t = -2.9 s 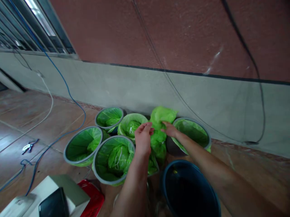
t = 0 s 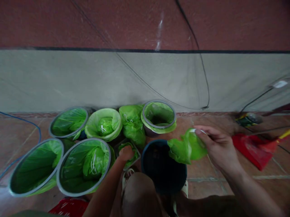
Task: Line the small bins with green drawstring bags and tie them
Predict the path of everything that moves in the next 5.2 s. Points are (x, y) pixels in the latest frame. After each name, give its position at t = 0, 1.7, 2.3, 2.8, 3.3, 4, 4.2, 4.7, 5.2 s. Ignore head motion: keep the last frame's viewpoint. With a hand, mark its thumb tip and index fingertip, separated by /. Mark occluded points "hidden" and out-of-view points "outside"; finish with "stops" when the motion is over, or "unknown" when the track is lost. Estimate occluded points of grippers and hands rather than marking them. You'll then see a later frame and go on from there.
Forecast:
left hand: (138, 149)/(135, 151) outside outside (125, 191)/(125, 186) (129, 210)/(134, 200) (175, 211)/(172, 180) (169, 201)/(171, 179) (139, 186)/(146, 167) (125, 200)/(136, 176)
right hand: (196, 129)/(194, 127) outside outside outside outside outside unknown

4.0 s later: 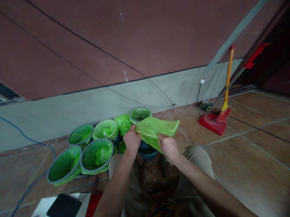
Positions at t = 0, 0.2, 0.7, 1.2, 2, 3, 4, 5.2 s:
green drawstring bag: (154, 130) (159, 137) (167, 135) (163, 117) (129, 165) (127, 187) (132, 160) (136, 147)
left hand: (135, 133)/(135, 126) (137, 136)/(138, 131) (125, 137)/(129, 132) (120, 140)/(123, 132) (98, 147)/(104, 147) (102, 178)/(102, 173) (90, 164)/(88, 153) (104, 138)/(103, 137)
right hand: (159, 140)/(157, 138) (171, 133)/(164, 128) (208, 129)/(201, 127) (200, 149)/(189, 146) (124, 216)/(110, 198) (149, 157)/(147, 166) (164, 142)/(160, 134) (157, 137)/(157, 132)

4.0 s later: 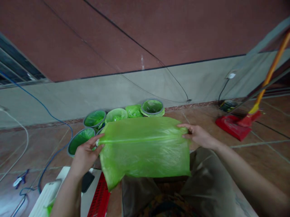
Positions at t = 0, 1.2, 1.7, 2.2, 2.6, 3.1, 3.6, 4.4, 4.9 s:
green drawstring bag: (145, 149) (148, 137) (151, 134) (156, 135) (159, 136) (160, 133) (164, 136) (161, 133) (161, 135)
left hand: (107, 146)/(104, 136) (119, 124)/(117, 123) (142, 118)/(141, 118) unknown
right hand: (180, 136)/(176, 128) (170, 131)/(170, 126) (165, 133)/(163, 130) unknown

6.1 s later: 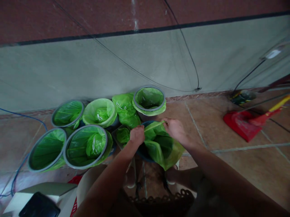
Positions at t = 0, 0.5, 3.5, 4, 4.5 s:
green drawstring bag: (162, 145) (155, 143) (154, 140) (154, 142) (154, 142)
left hand: (141, 133)/(142, 131) (135, 132)/(134, 131) (133, 140)/(132, 139) unknown
right hand: (165, 123)/(163, 123) (172, 129)/(172, 127) unknown

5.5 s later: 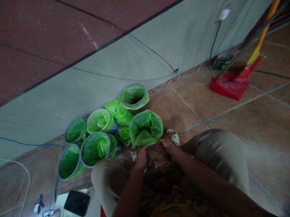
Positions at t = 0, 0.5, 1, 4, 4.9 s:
left hand: (148, 146)/(145, 146) (147, 146)/(145, 145) (152, 148)/(151, 148) (151, 127)/(150, 127) (138, 117)/(135, 112)

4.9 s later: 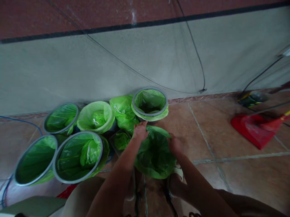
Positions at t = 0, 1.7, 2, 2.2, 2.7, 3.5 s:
green drawstring bag: (155, 153) (158, 153) (158, 155) (160, 155) (161, 158) (156, 154)
left hand: (148, 131)/(146, 122) (152, 127)/(152, 127) (152, 132)/(155, 131) (148, 127)/(149, 123) (159, 130)/(157, 130) (151, 125)/(150, 122)
right hand: (167, 139)/(167, 137) (160, 129)/(159, 129) (168, 133)/(169, 133) (174, 139)/(175, 138) (167, 130)/(166, 133) (171, 142)/(176, 139)

